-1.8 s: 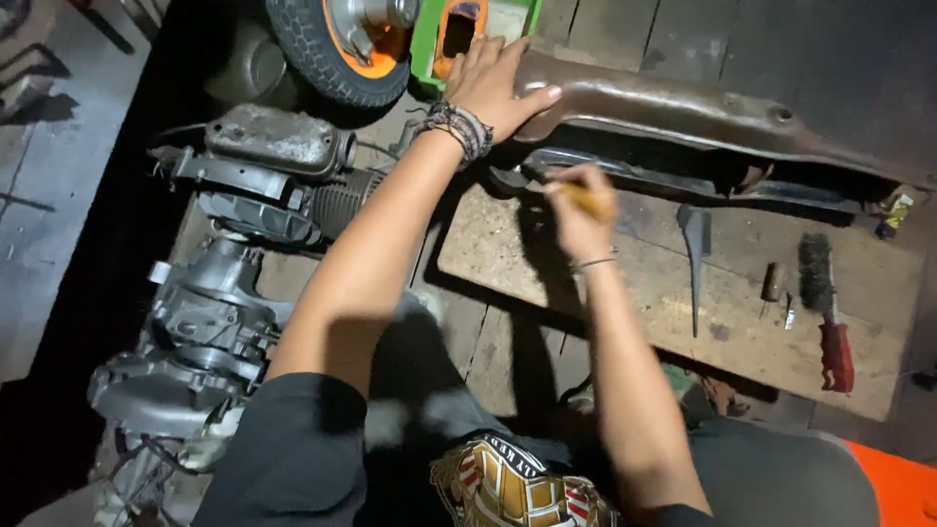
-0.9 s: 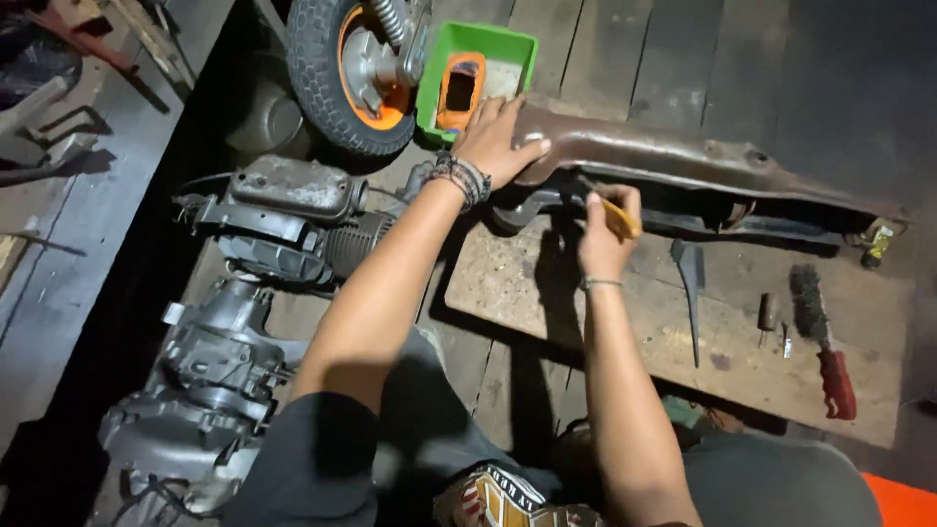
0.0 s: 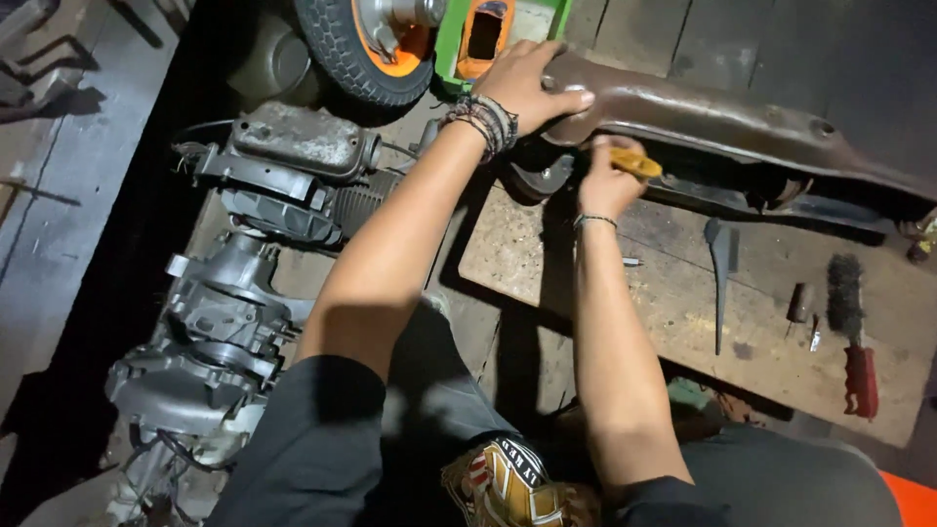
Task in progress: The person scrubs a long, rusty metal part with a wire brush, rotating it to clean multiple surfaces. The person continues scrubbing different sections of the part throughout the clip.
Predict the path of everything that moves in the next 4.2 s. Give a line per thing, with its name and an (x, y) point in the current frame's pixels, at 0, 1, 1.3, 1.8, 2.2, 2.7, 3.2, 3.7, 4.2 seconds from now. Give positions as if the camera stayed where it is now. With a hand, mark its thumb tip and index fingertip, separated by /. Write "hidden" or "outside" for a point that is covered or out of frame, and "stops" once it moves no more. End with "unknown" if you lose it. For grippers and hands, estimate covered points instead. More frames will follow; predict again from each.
long rusty metal part: (732, 123) (745, 131) (748, 129) (751, 133) (755, 132) (746, 142) (742, 150) stops
yellow-handled brush: (621, 157) (691, 204) (697, 206) (615, 202) (599, 218) (651, 223) (653, 229) (666, 133) (670, 123)
left hand: (592, 99)/(561, 39) (590, 104)/(563, 40) (588, 101)/(564, 39) (589, 104)/(562, 41) (594, 106)/(563, 40) (548, 99)/(560, 51) (543, 103)/(554, 62) (534, 42)/(540, 23) (527, 34)/(535, 18)
right hand: (605, 135)/(610, 141) (688, 183)/(689, 185) (709, 195)/(705, 197) (624, 190)/(617, 193) (595, 204)/(598, 210) (654, 221)/(665, 212) (646, 212)/(646, 214) (625, 118)/(632, 122) (628, 101)/(634, 117)

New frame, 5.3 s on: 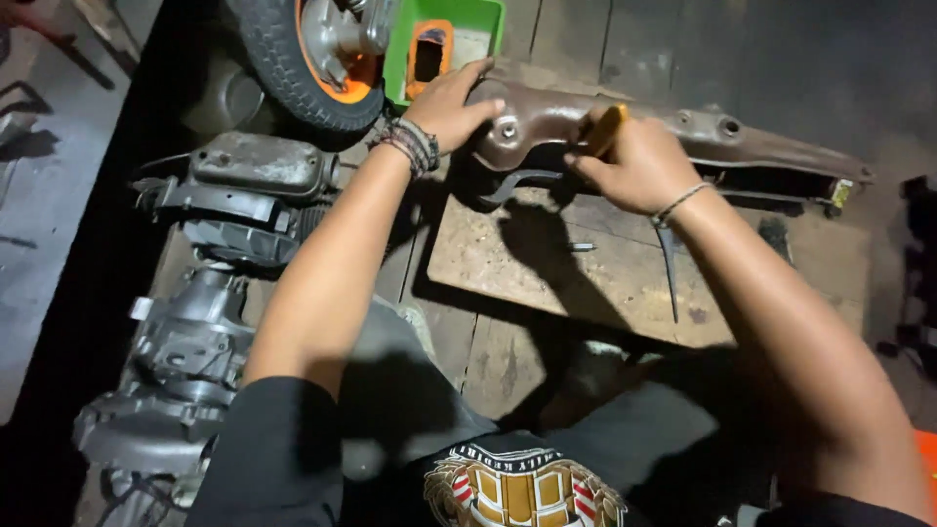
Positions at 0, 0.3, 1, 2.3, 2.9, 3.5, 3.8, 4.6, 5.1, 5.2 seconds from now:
long rusty metal part: (676, 133) (659, 126) (670, 129) (661, 136) (678, 155) (680, 150) (674, 153) (673, 157) (674, 148) (674, 148)
yellow-handled brush: (602, 135) (533, 185) (600, 120) (354, 14) (400, 8) (424, 35) (427, 49) (360, 107) (395, 96) (387, 91)
left hand: (502, 99)/(488, 56) (461, 63)/(466, 66) (510, 145)/(491, 65) (365, 4)/(381, 8) (420, 11)/(410, 19) (450, 54)/(440, 69) (453, 64)/(450, 72) (399, 113)/(398, 114) (423, 114)/(412, 120) (415, 93)/(411, 97)
right hand: (566, 158)/(580, 150) (505, 183)/(525, 180) (561, 131)/(581, 132) (562, 155)/(568, 93) (567, 165)/(573, 107) (565, 160)/(572, 104) (565, 161)/(572, 108) (568, 167)/(575, 111) (566, 159)/(577, 103) (568, 159)/(573, 105)

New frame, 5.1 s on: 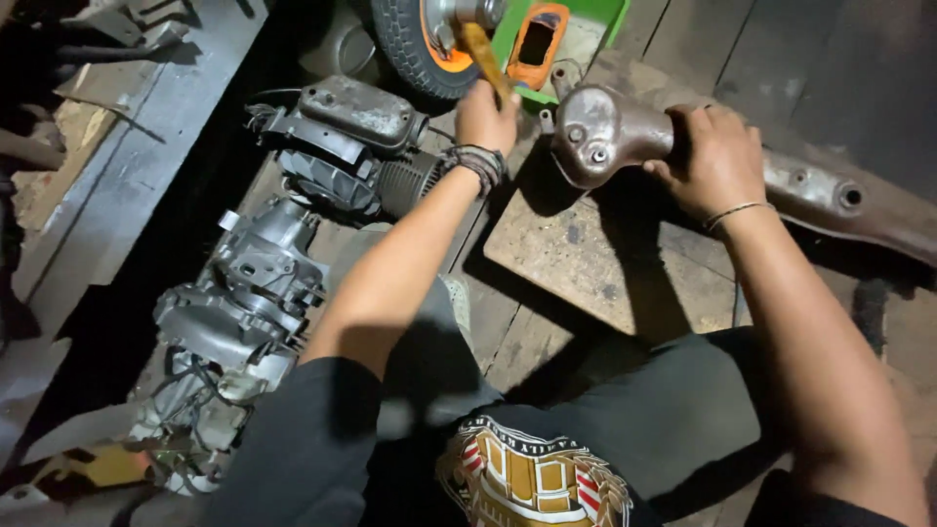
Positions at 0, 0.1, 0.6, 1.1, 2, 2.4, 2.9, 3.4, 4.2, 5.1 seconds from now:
long rusty metal part: (770, 179) (770, 178) (768, 183) (768, 189) (768, 197) (773, 192) (777, 189) (784, 188) (784, 193) (775, 196)
yellow-handled brush: (493, 70) (487, 64) (491, 35) (536, 20) (586, 13) (591, 29) (593, 65) (603, 76) (627, 82) (696, 77)
left hand: (515, 94)/(503, 97) (513, 71)/(508, 75) (518, 53)/(507, 72) (542, 35)/(539, 48) (607, 20)/(590, 26) (612, 55)/(601, 60) (622, 88)/(609, 86) (631, 107)/(603, 107) (608, 153)/(593, 102) (582, 170)/(580, 90)
right hand: (648, 167)/(675, 112) (650, 167)/(670, 112) (650, 169)/(670, 113) (645, 173)/(666, 120) (641, 184)/(670, 133) (639, 180)/(668, 126) (644, 177)/(668, 123) (626, 172)/(663, 122) (627, 142)/(644, 135) (668, 110)/(685, 100)

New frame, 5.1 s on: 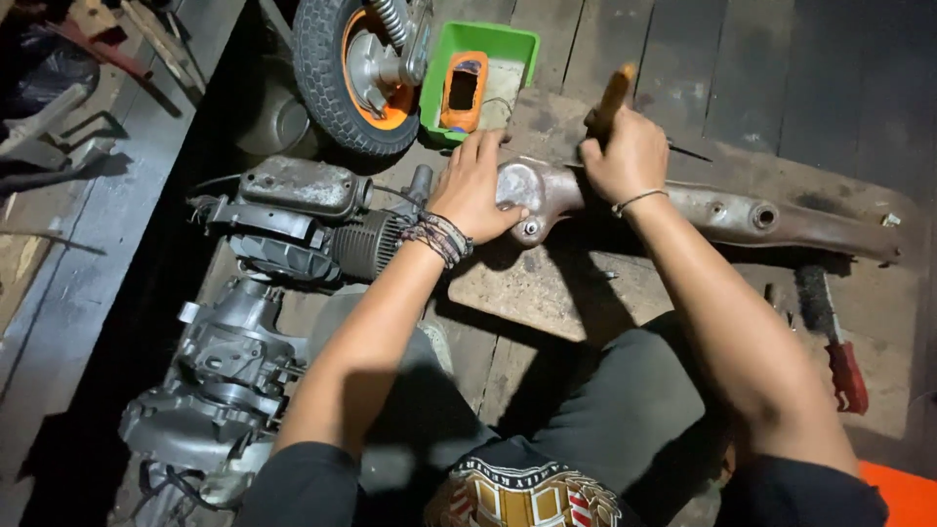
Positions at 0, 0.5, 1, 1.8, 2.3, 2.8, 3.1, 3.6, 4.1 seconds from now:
yellow-handled brush: (608, 110) (668, 112) (807, 118) (891, 178) (853, 174) (807, 165) (797, 155) (735, 159) (932, 200)
left hand: (524, 211)/(505, 139) (520, 213)/(558, 157) (557, 208)/(557, 161) (570, 185)/(566, 146) (572, 197)/(570, 155) (573, 229)/(585, 181) stops
right hand: (590, 141)/(603, 131) (623, 137)/(629, 123) (751, 127)/(766, 121) (831, 184)/(847, 173) (786, 184)/(796, 172) (766, 195)/(775, 187) (759, 190)/(778, 187) (729, 186)/(739, 159) (887, 197)/(910, 201)

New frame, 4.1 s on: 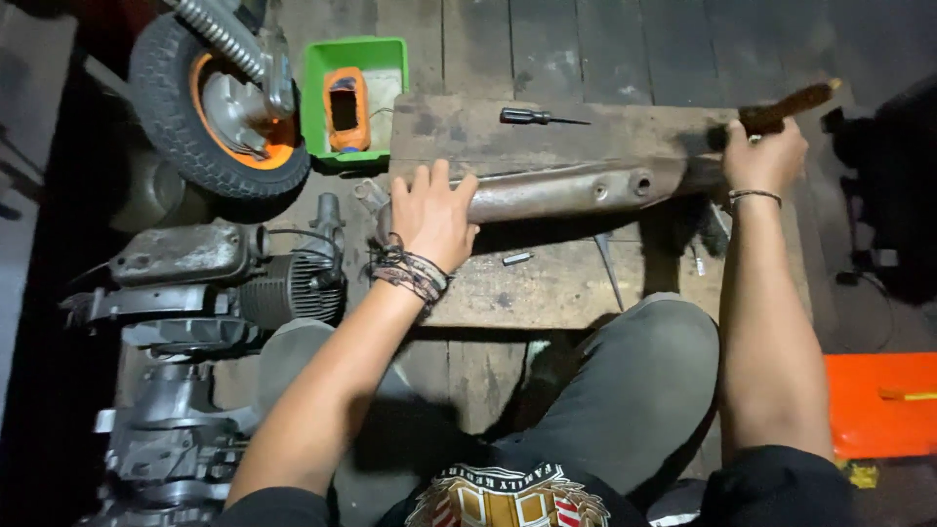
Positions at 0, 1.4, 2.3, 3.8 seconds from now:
yellow-handled brush: (770, 114) (698, 111) (631, 88) (478, 92)
left hand: (473, 228)/(471, 177) (468, 226)/(461, 189) (474, 215)/(428, 163) (445, 223)/(403, 161)
right hand: (735, 120)/(755, 119) (666, 133)/(673, 124) (610, 123)/(624, 123) (444, 121)/(455, 128)

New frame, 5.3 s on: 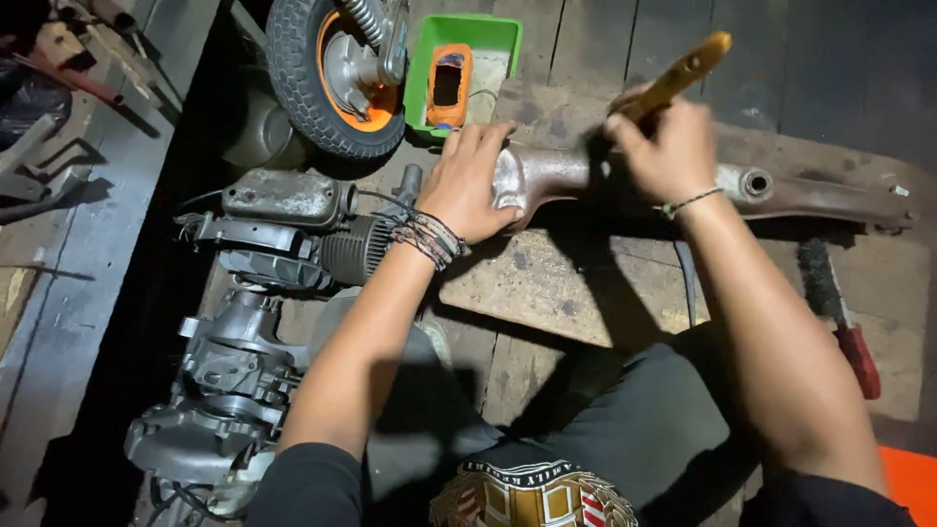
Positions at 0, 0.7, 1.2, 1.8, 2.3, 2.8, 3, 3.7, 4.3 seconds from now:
long rusty metal part: (700, 183) (704, 207) (708, 210) (705, 207) (703, 200) stops
yellow-handled brush: (656, 94) (635, 85) (604, 120) (625, 107) (674, 105) (714, 98) (744, 85) (673, 127) (687, 126)
left hand: (518, 212)/(511, 125) (521, 244)/(515, 157) (507, 252)/(508, 184) (510, 249)/(516, 177) (514, 235)/(516, 160) (520, 231)/(516, 160) (518, 233)/(516, 160) (516, 231)/(515, 163) (520, 224)/(516, 161)
right hand: (613, 119)/(613, 110) (593, 108)/(593, 107) (594, 150)/(607, 141) (606, 144)/(613, 139) (619, 137)/(621, 117) (691, 135)/(697, 133) (693, 112)/(700, 113) (624, 152)/(639, 134) (633, 147)/(632, 128)

